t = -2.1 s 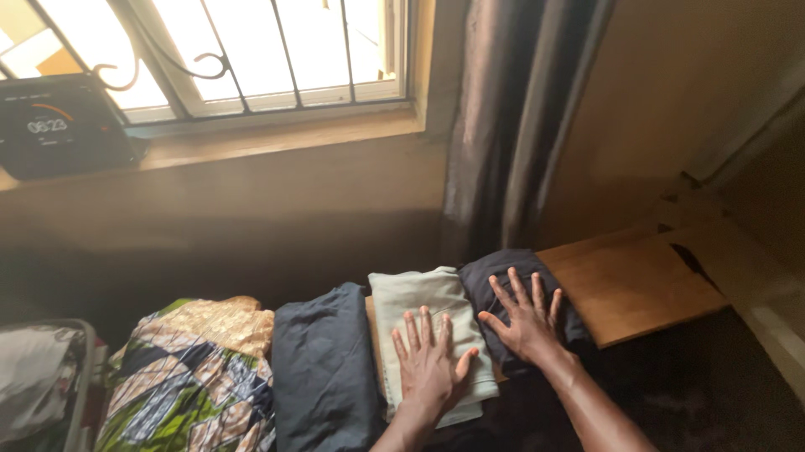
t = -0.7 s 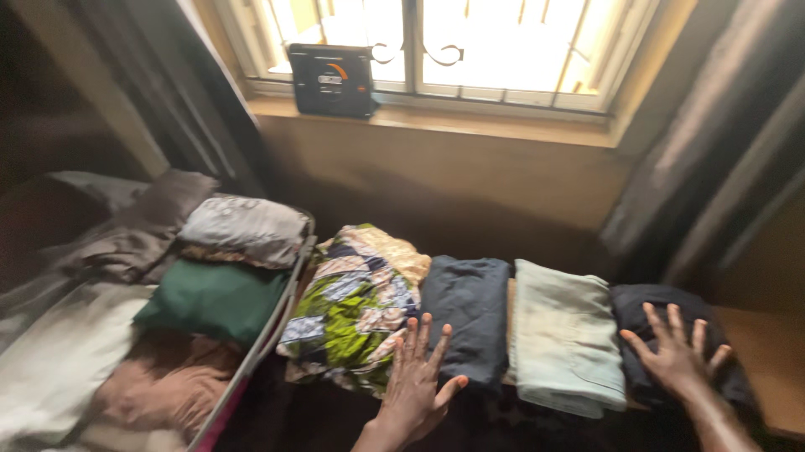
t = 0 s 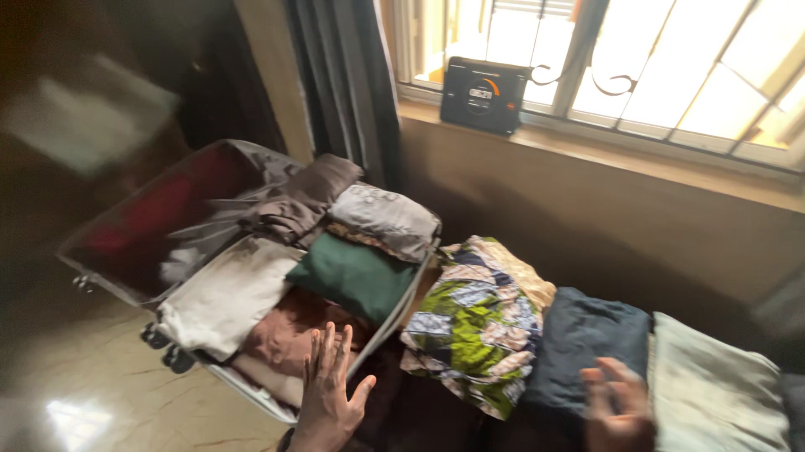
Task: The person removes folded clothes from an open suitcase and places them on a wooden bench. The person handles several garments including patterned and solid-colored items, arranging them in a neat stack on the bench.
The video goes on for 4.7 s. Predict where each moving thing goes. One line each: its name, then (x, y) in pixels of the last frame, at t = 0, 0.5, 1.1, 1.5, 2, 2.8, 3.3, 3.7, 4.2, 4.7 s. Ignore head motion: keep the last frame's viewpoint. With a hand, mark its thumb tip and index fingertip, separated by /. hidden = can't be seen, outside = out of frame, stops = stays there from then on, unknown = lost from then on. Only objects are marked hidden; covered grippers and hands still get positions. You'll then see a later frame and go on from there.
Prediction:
grey garment with black floral print: (385, 220) (385, 220) (385, 220) (385, 220) (395, 219) (394, 216) (388, 212) (432, 233) (565, 322) (626, 358)
left hand: (372, 379)/(346, 322) (313, 369)/(291, 328) (328, 270)/(340, 266) (362, 227)/(369, 239) (368, 199)/(377, 204) (370, 203)/(383, 205) (360, 198)/(373, 195) (389, 205)/(402, 198) (547, 246)/(570, 253) (646, 298)/(645, 306)
right hand: (592, 376)/(604, 373) (356, 390)/(366, 371) (354, 355)/(359, 346) (374, 364)/(377, 358) (384, 332)/(384, 329) (399, 219)/(389, 225) (416, 216)/(419, 211) (469, 252)/(469, 243) (612, 368)/(607, 355) (643, 402)/(638, 396)

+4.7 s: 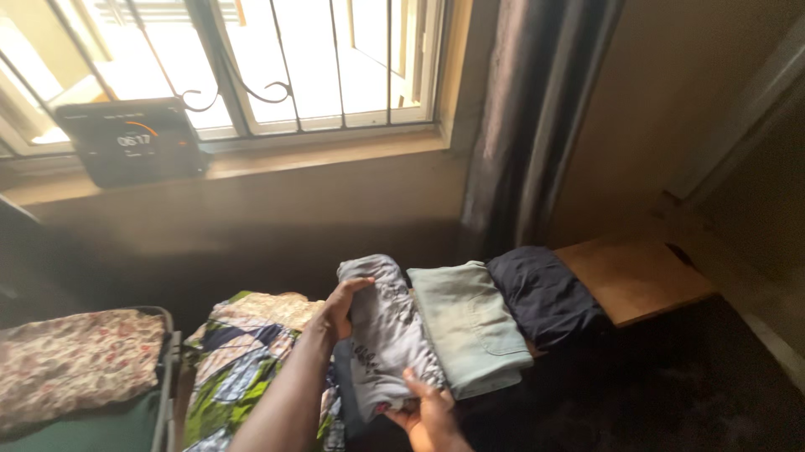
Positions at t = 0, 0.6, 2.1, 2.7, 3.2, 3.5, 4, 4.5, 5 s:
grey garment with black floral print: (386, 336) (377, 345) (368, 331) (367, 339) stops
cream and red paisley garment: (78, 364) (78, 364) (78, 364) (78, 364) (78, 364) (78, 364) (78, 364) (71, 357) (46, 369)
left hand: (370, 281)/(376, 283) (355, 283)/(358, 287) (370, 373)/(352, 343) outside/(217, 436) outside outside/(2, 439) outside/(10, 402) (22, 364)/(31, 373) outside
right hand: (406, 375)/(404, 368) (410, 394)/(415, 385) (382, 346)/(386, 317) (360, 351)/(366, 321) (185, 393)/(199, 362) (83, 417)/(104, 389) (73, 413)/(101, 385) (84, 417)/(105, 394) (108, 407)/(118, 401)

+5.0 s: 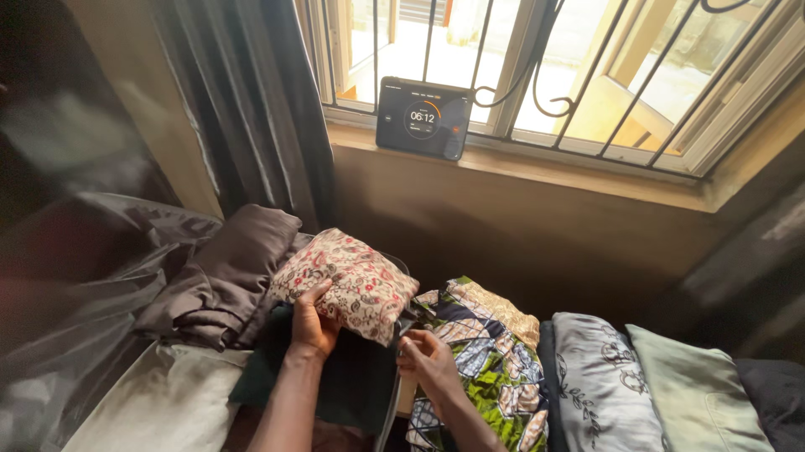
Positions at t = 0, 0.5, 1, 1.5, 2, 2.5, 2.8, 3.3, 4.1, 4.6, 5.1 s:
cream and red paisley garment: (345, 284) (455, 338) (560, 411) (655, 392) (640, 391) (643, 393) (631, 392) (621, 390) stops
left hand: (327, 283)/(334, 273) (428, 314)/(450, 299) (540, 383)/(547, 377) (662, 375)/(635, 345) (626, 384)/(584, 347) (647, 375)/(634, 346) (645, 387)/(631, 357) (638, 392)/(627, 360) (581, 406)/(547, 361) (383, 444)/(356, 415) (307, 434)/(292, 421)
right hand: (402, 342)/(400, 338) (507, 359)/(471, 345) (648, 410)/(605, 388) (718, 416)/(701, 385) (697, 415)/(720, 387) (693, 379)/(693, 353) (652, 388)/(640, 358) (647, 388)/(636, 360) (638, 388)/(645, 353) (507, 423)/(511, 382) (372, 390)/(378, 347)

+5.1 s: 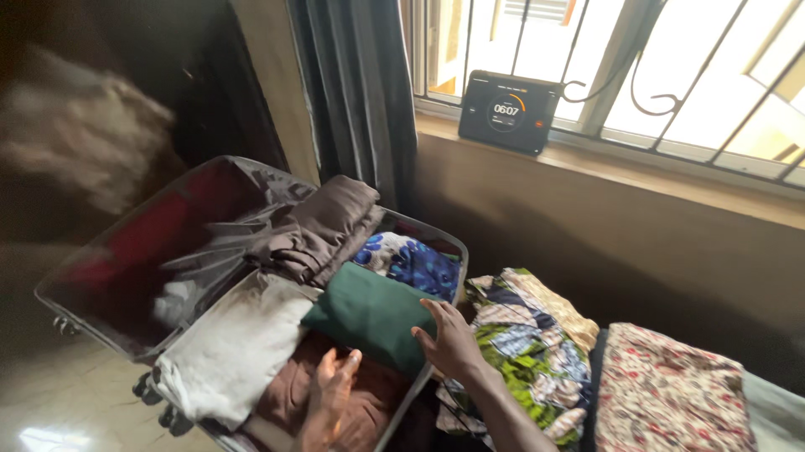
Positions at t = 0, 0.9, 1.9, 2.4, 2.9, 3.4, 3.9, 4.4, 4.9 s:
dark green folded garment: (374, 314) (366, 325) (397, 343) (509, 397) outside outside outside outside outside
left hand: (356, 356)/(345, 349) (361, 336)/(357, 345) (357, 344)/(382, 327) (457, 369)/(483, 377) (630, 419)/(647, 427) outside outside outside outside
right hand: (413, 330)/(425, 298) (383, 324)/(400, 315) (437, 365)/(433, 328) (586, 423)/(573, 399) outside outside outside outside outside

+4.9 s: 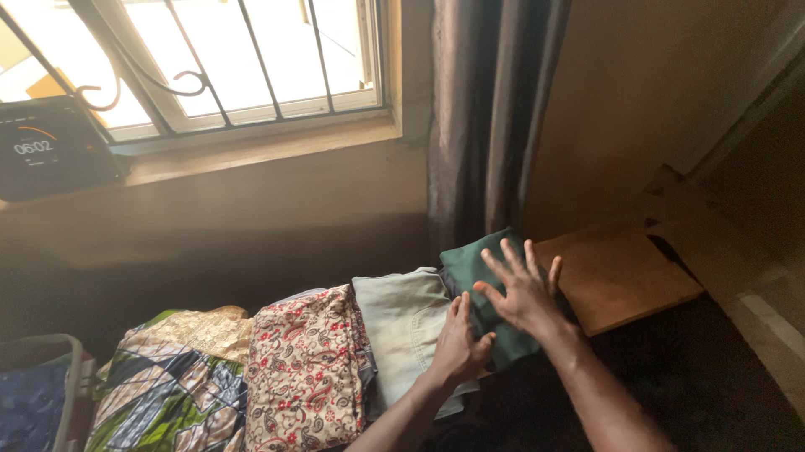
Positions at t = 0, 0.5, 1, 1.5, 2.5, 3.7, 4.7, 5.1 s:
left hand: (494, 335)/(462, 291) (457, 379)/(445, 339) (380, 426)/(377, 381) outside outside outside outside outside
right hand: (477, 287)/(487, 253) (472, 298)/(480, 266) (439, 304)/(456, 269) (269, 419)/(294, 358) outside outside outside outside

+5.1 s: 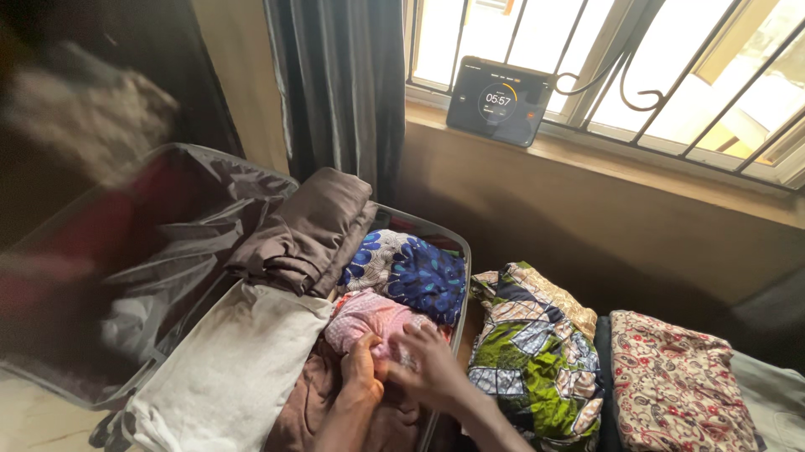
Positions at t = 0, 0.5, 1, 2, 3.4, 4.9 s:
pink patterned garment: (374, 326) (384, 345) (390, 347) (597, 395) (720, 387) (719, 384)
left hand: (375, 334)/(377, 337) (370, 353)/(372, 351) (374, 362)/(382, 343) (558, 333)/(599, 342) (707, 358)/(677, 362) (711, 428)/(693, 380)
right hand: (389, 373)/(393, 335) (377, 320)/(400, 316) (391, 345)/(379, 310) (633, 382)/(607, 339) (775, 386)/(801, 374) (750, 374)/(745, 350)

